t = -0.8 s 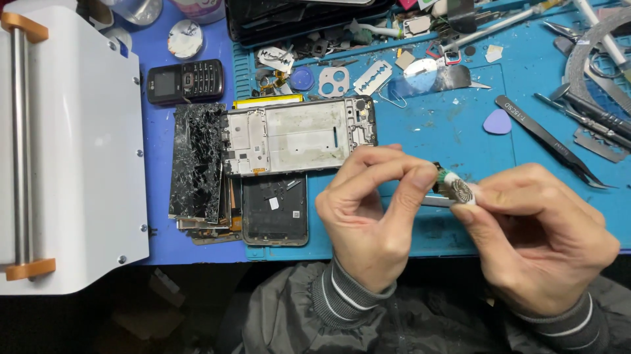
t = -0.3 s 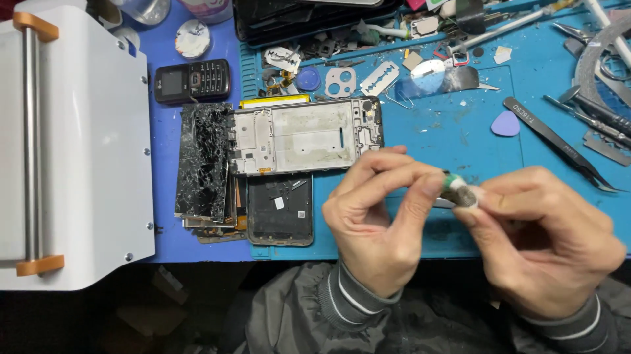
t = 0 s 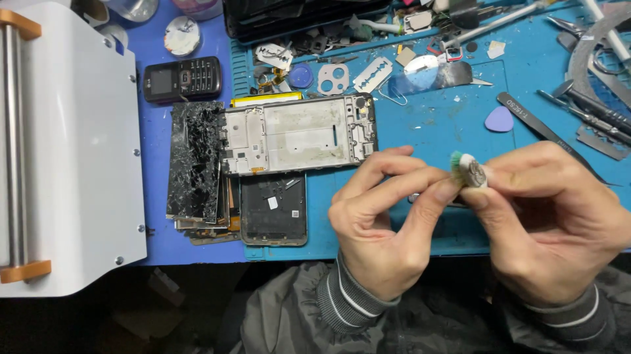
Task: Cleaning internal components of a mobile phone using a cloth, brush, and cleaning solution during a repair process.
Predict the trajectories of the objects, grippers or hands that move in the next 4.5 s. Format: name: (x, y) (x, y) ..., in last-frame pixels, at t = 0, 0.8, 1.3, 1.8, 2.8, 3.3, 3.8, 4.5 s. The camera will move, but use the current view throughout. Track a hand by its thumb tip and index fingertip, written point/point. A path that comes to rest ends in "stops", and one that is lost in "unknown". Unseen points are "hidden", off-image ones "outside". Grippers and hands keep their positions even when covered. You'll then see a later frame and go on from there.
short white toothbrush with green-yellow bristles: (468, 170) (480, 181) (495, 178) (495, 180) (516, 160) (545, 146) (487, 177) (481, 179)
small black circuit board: (448, 178) (454, 187) (466, 186) (465, 181) (453, 170) (454, 185) (459, 188) (458, 195)
left hand: (449, 187)/(445, 175) (437, 182)/(428, 196) (417, 166)/(442, 165) (458, 199)/(455, 192) (464, 197)/(457, 182) (466, 215)/(462, 189) (471, 218)/(467, 188) (473, 219)/(469, 182)
right hand: (467, 197)/(490, 191) (481, 213)/(504, 184) (496, 207)/(522, 184) (499, 212)/(524, 190) (550, 171)/(547, 146) (564, 148)/(559, 135) (522, 172)/(516, 158) (504, 176)/(495, 167)

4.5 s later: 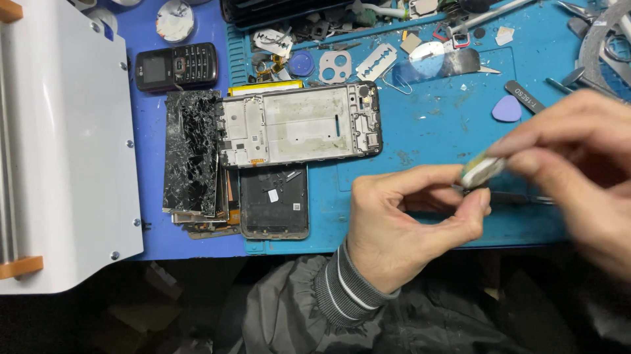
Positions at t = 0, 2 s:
short white toothbrush with green-yellow bristles: (481, 170) (524, 152)
left hand: (477, 212)/(473, 174) (375, 301)/(372, 284)
right hand: (507, 167)/(497, 158) (553, 290)/(563, 314)

